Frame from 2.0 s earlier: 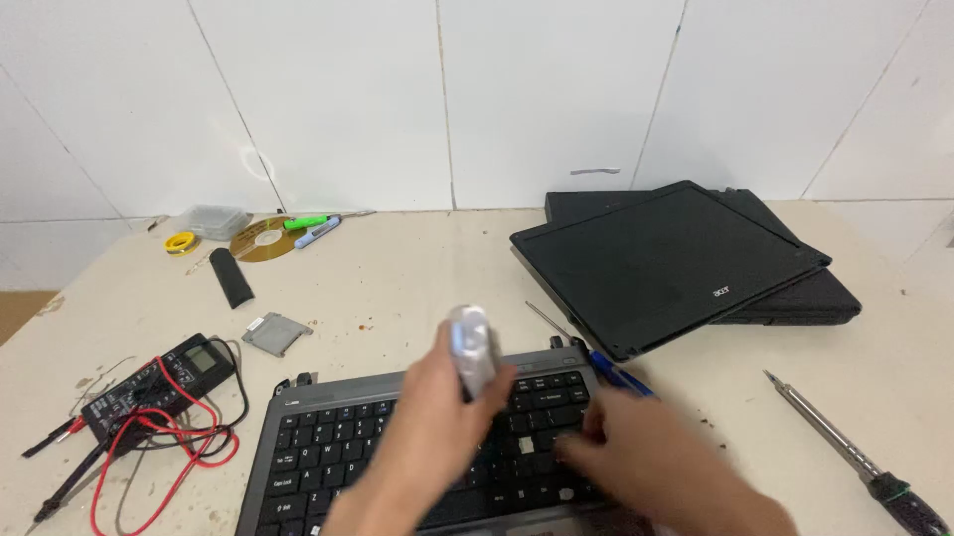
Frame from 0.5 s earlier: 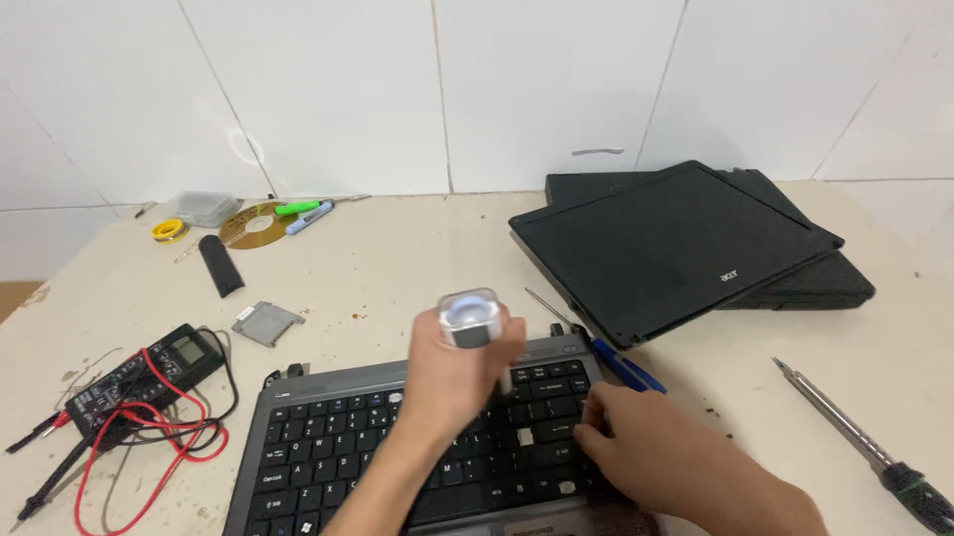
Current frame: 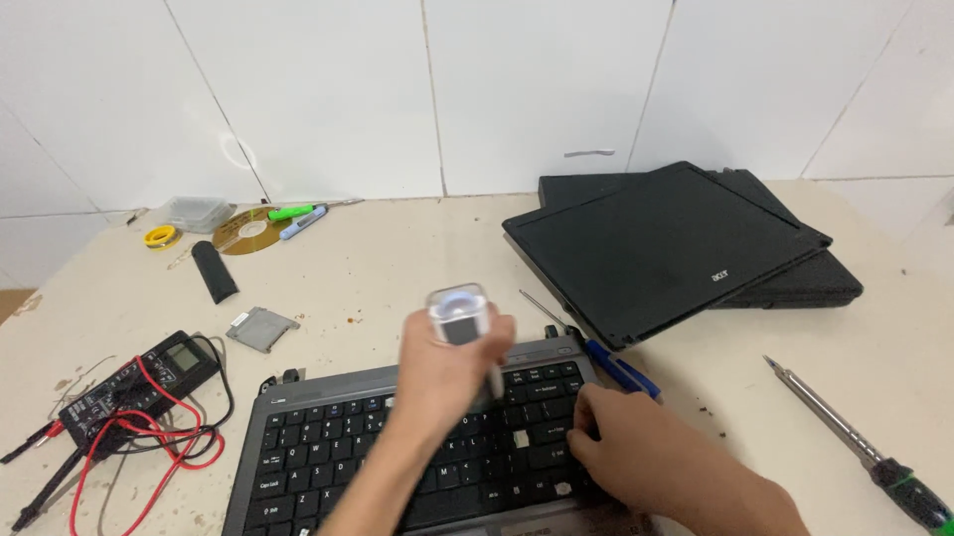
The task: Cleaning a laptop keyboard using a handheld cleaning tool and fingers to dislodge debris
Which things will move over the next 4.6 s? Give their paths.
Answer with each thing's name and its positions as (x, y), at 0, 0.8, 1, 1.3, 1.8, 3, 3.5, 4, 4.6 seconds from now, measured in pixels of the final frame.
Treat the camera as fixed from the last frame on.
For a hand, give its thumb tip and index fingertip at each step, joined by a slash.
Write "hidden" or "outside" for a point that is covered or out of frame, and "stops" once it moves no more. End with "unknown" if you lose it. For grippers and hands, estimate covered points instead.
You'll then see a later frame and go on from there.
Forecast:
white handheld keyboard cleaning brush: (467, 333) (463, 356) (464, 352) (428, 372) (355, 381) (412, 356) (396, 380) (348, 371) (363, 369)
left hand: (511, 327)/(506, 333) (503, 356)/(478, 376) (510, 352)/(493, 366) (470, 363)/(475, 365) (408, 360)/(400, 374) (455, 347)/(431, 367) (440, 373)/(406, 394) (403, 360)/(372, 387) (410, 372)/(394, 383)
right hand: (579, 435)/(584, 441) (579, 438)/(587, 445) (571, 437)/(588, 440) (571, 437)/(584, 439) (567, 439)/(588, 444) (563, 438)/(584, 439) (438, 442)/(443, 375) (438, 464)/(425, 384) (437, 458)/(428, 383)

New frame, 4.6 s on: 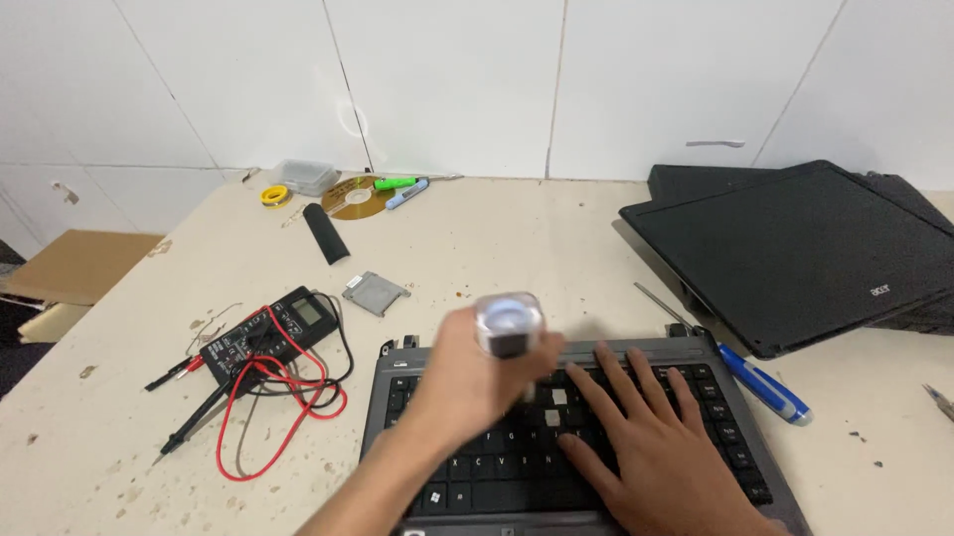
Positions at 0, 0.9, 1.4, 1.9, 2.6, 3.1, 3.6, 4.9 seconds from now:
white handheld keyboard cleaning brush: (510, 341) (530, 335) (563, 357) (511, 331) (512, 337) (480, 331) (474, 321) (427, 321)
left hand: (557, 350)/(544, 359) (575, 337)/(558, 347) (613, 349)/(595, 368) (556, 338)/(537, 355) (554, 350)/(535, 359) (524, 336)/(487, 352) (515, 321)/(500, 337) (471, 321)/(441, 339)

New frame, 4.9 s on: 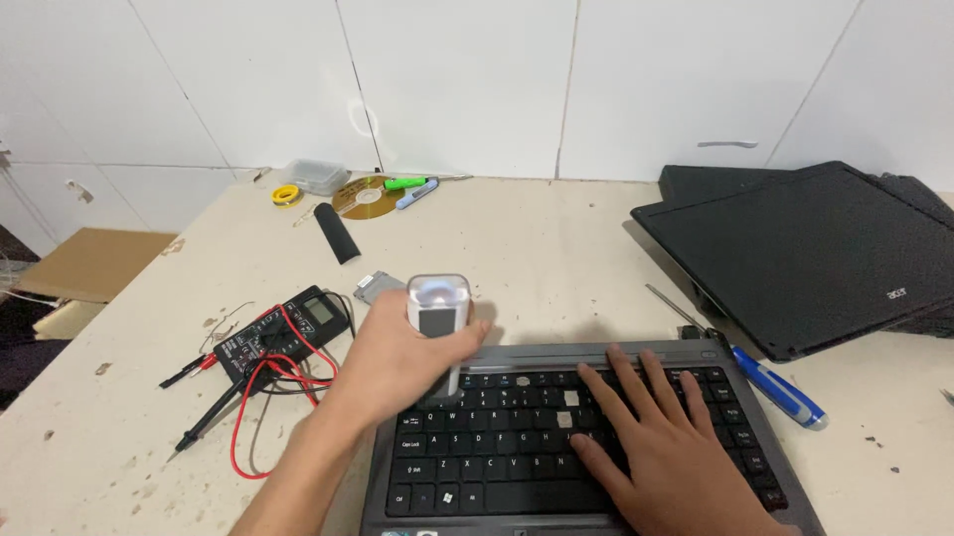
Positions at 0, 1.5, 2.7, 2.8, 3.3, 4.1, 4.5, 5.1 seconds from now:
white handheld keyboard cleaning brush: (440, 325) (460, 326) (550, 341) (563, 350) (522, 340) (620, 342) (612, 336) (606, 344)
left hand: (484, 325)/(454, 343) (509, 315)/(498, 334) (609, 345)/(575, 347) (614, 357)/(599, 347) (540, 351)/(532, 299) (507, 350)/(506, 378) (507, 393)/(494, 402) (516, 393)/(499, 396)
right hand: (574, 442)/(579, 365) (570, 447)/(579, 370) (573, 446)/(586, 367) (577, 446)/(593, 355) (615, 383)/(599, 344) (587, 372)/(625, 345) (596, 368)/(624, 378) (605, 380)/(608, 375)

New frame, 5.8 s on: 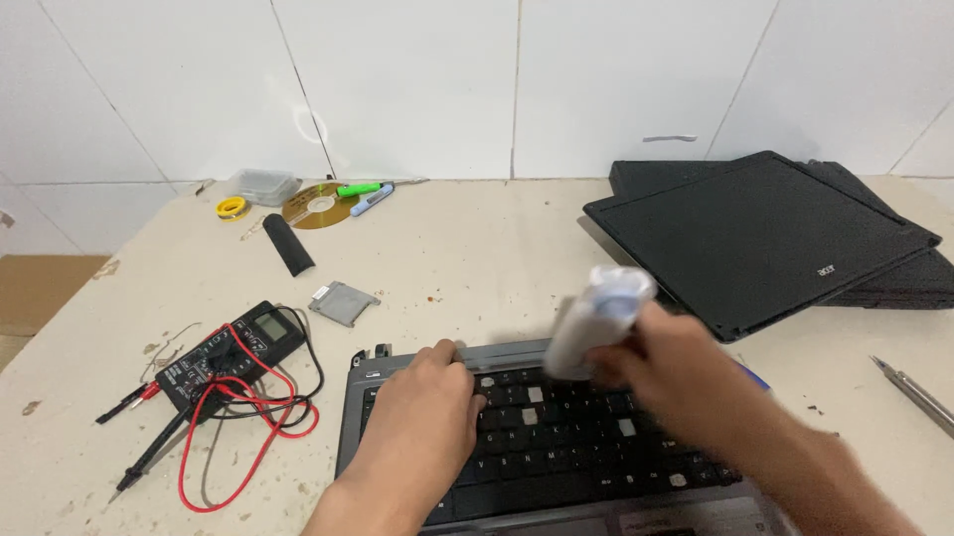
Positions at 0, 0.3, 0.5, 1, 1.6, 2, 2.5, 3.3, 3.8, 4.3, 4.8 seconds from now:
white handheld keyboard cleaning brush: (595, 325) (621, 331) (681, 317) (696, 314) (725, 311) (727, 319) (765, 377) (744, 379) (736, 325) (713, 333) (716, 344)
left hand: (480, 405)/(460, 401) (483, 406)/(493, 385) (494, 407)/(501, 391) (504, 409)/(500, 385) (522, 424)/(502, 384) (534, 444)/(507, 377) stops
right hand: (600, 356)/(617, 344) (621, 367)/(623, 370) (680, 348)/(692, 343) (691, 343)/(703, 341) (711, 346)/(721, 324) (694, 346)/(720, 347) (730, 415)/(749, 421) (719, 413)/(730, 385) (688, 347)/(702, 330) (660, 358)/(674, 337) (665, 369)/(677, 341)

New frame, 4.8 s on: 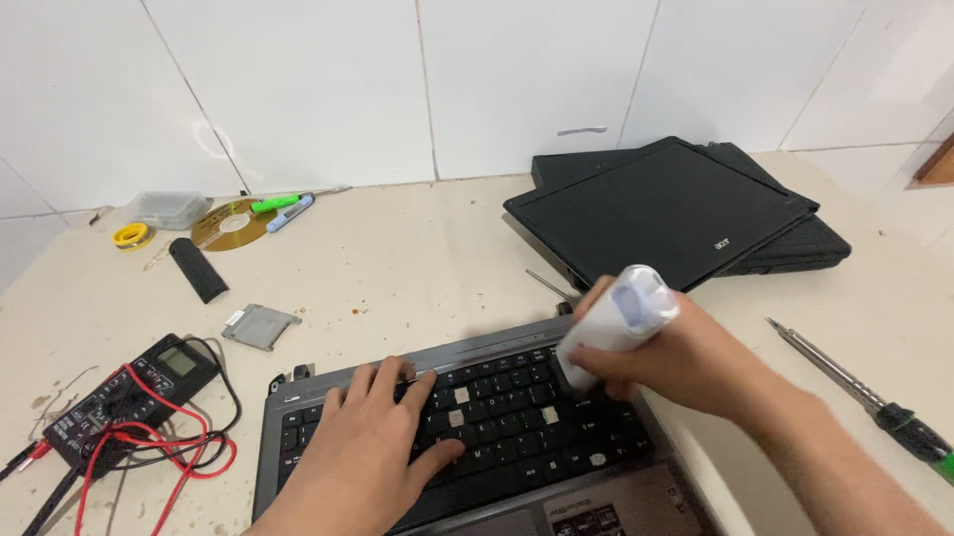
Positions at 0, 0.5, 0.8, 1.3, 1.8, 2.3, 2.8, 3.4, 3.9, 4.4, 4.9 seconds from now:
white handheld keyboard cleaning brush: (614, 328) (621, 308) (637, 361) (625, 347) (634, 340) (626, 322) (592, 344) (615, 387) (625, 365) (593, 382) (609, 309)
right hand: (571, 358)/(581, 328) (583, 333)/(593, 323) (619, 394)/(615, 372) (605, 380)/(592, 356) (605, 372)/(609, 364) (578, 354)/(590, 330) (554, 381)/(558, 347) (599, 425)/(570, 403) (600, 399)/(585, 374) (572, 422)/(551, 397) (574, 330)/(571, 320)

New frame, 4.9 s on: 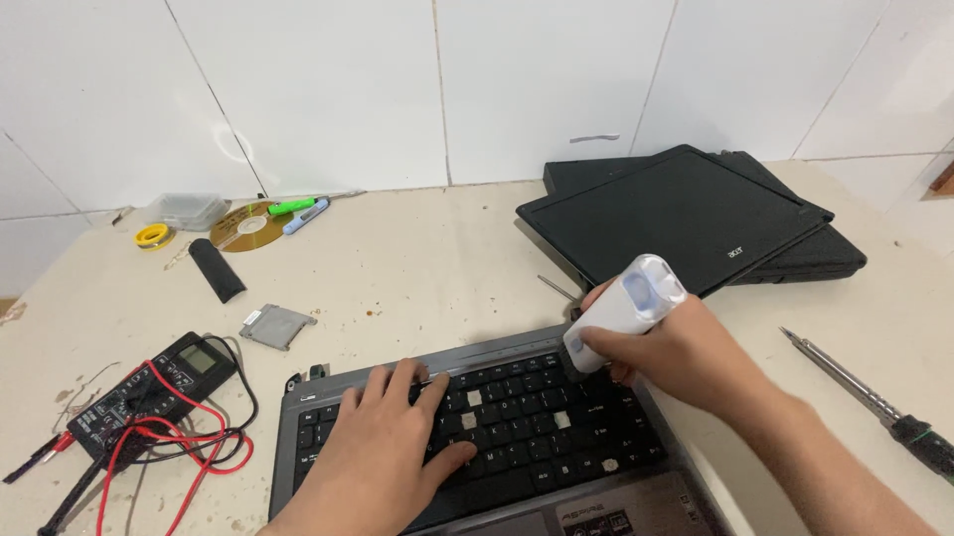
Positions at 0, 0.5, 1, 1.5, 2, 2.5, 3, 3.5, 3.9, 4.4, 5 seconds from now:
white handheld keyboard cleaning brush: (622, 314) (599, 343) (602, 357) (635, 318) (600, 345) (574, 359) (586, 362) (588, 422) (554, 389) (573, 342) (608, 304)
right hand: (587, 335)/(584, 325) (572, 367)/(558, 346) (577, 382)/(564, 366) (606, 341)/(621, 347) (560, 375)/(561, 346) (561, 396)/(533, 338) (578, 396)/(568, 398) (590, 466)/(568, 452) (553, 427)/(544, 407) (564, 376)/(560, 355) (594, 334)/(609, 326)

